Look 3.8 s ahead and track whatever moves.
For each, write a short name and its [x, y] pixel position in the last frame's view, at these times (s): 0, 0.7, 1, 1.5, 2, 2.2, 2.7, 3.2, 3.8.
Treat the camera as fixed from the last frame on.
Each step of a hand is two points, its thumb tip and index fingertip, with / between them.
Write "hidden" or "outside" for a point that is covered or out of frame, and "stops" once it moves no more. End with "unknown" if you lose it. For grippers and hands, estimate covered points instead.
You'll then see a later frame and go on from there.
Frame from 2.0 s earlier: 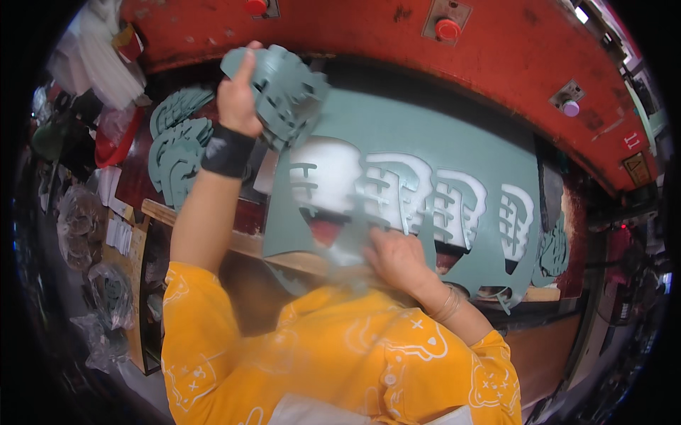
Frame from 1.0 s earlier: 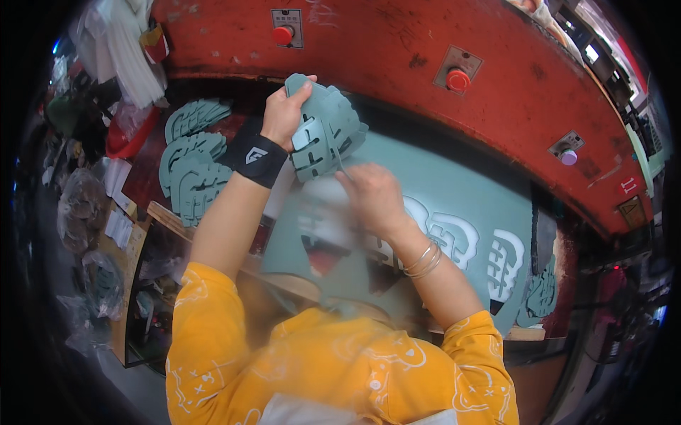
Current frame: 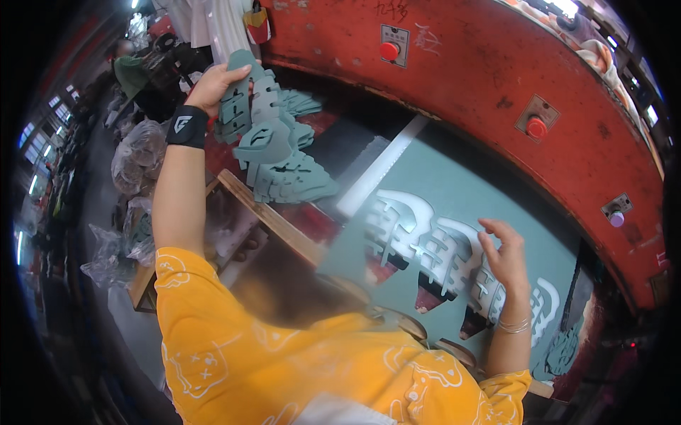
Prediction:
stack of green cut shoe pieces: [253, 112] [290, 149] stops
large green material sheet: [458, 234] [458, 234] [464, 260] [478, 252] [471, 253] [460, 234] [462, 260] [464, 245] [460, 235]
grey cutting die: [579, 297] [579, 297] [579, 297] [578, 290] [583, 284] [563, 257] [507, 240] [460, 204] [426, 184]
left hand: [248, 68]/[257, 67] [382, 156]/[386, 135] [401, 202]/[415, 178] [390, 218]/[394, 185] [387, 217]/[392, 189] [388, 215]/[394, 190] [379, 236]/[394, 207] [379, 234]/[384, 212] [379, 239]/[384, 220]
right hand: [483, 236]/[484, 223] [536, 307]/[554, 294] [515, 320]/[537, 309] [553, 301]/[574, 292] [571, 288]/[580, 277] [541, 276]/[556, 254] [477, 265]/[502, 236] [445, 240]/[461, 209] [405, 211]/[420, 183]

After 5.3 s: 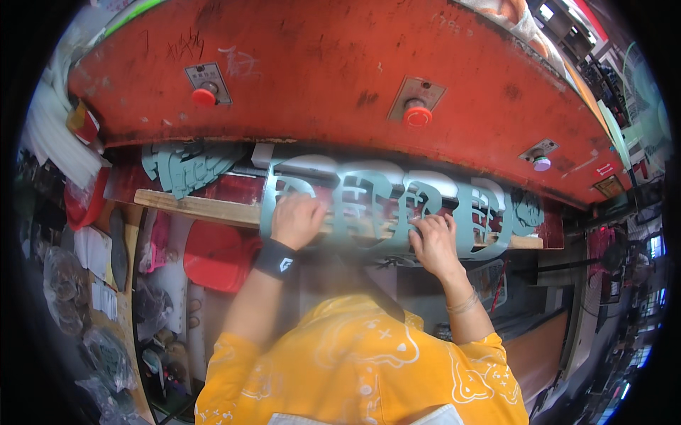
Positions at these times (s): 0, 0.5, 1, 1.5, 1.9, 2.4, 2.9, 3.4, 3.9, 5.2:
large green material sheet: [385, 191] [376, 210] [377, 252] [377, 252] [377, 252] [387, 218] [393, 198] [395, 204] [392, 261] [392, 261]
grey cutting die: hidden [324, 179] [314, 206] [377, 222] [384, 209] [381, 196] [378, 201] [376, 207] [374, 212] [445, 245]
sliding press table with wooden edge: [351, 202] [340, 227] [339, 266] [339, 266] [339, 266] [356, 236] [359, 214] [364, 219] [357, 264] [357, 264]
left hand: [325, 206]/[315, 210] [319, 247]/[312, 252] [302, 255]/[272, 204] [322, 256]/[285, 218] [322, 251]/[313, 222] [359, 275]/[360, 266] [362, 232]/[355, 231] [358, 236]/[350, 237] [337, 241]/[338, 216] [356, 281]/[361, 251]
right hand: [414, 234]/[415, 223] [374, 205]/[382, 174] [301, 247]/[312, 209] [374, 248]/[386, 207] [362, 244]/[372, 215] [549, 148]/[571, 157] [419, 246]/[422, 233] [410, 256]/[417, 236] [351, 238]/[374, 196] [431, 281]/[440, 255]

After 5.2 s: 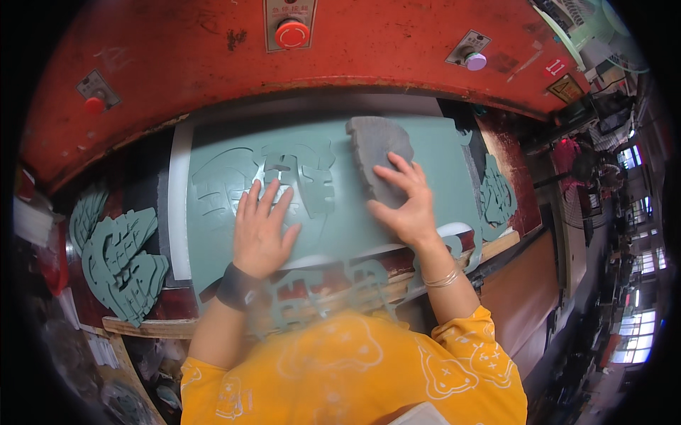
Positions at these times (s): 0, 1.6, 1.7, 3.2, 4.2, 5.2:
large green material sheet: [330, 202] [363, 248] [365, 246] [345, 257] stops
grey cutting die: [381, 159] hidden hidden [365, 250] [423, 231] [430, 234]
sliding press table with wooden edge: [314, 228] [343, 236] [344, 234] [324, 245] stops
left hand: [294, 226]/[288, 191] [316, 285]/[305, 263] [316, 285]/[305, 263] [367, 298]/[325, 249] [360, 285]/[352, 258] [271, 292]/[256, 274]
right hand: [377, 204]/[378, 172] [378, 280]/[381, 262] [378, 281]/[380, 263] [346, 286]/[358, 246] [405, 257]/[413, 227] [591, 151]/[602, 155]

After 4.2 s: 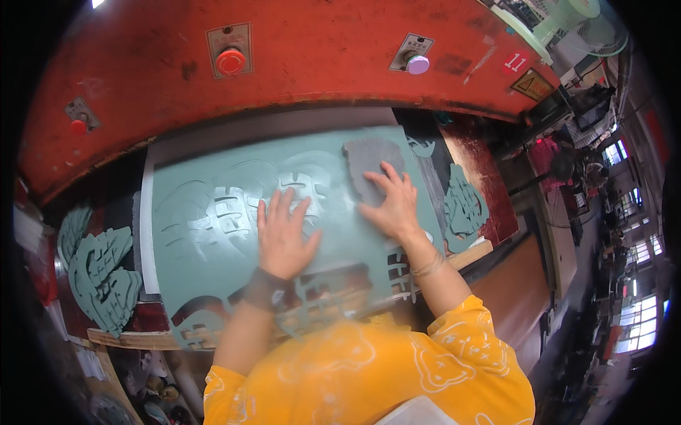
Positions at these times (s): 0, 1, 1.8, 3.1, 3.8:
left hand: [316, 231]/[306, 200] [229, 244]/[216, 225] [265, 239]/[250, 220] [242, 246]/[226, 235] [306, 232]/[298, 206]
right hand: [363, 207]/[368, 175] [558, 123]/[571, 126] [548, 128]/[560, 125] [558, 117]/[561, 116] [446, 230]/[443, 205]

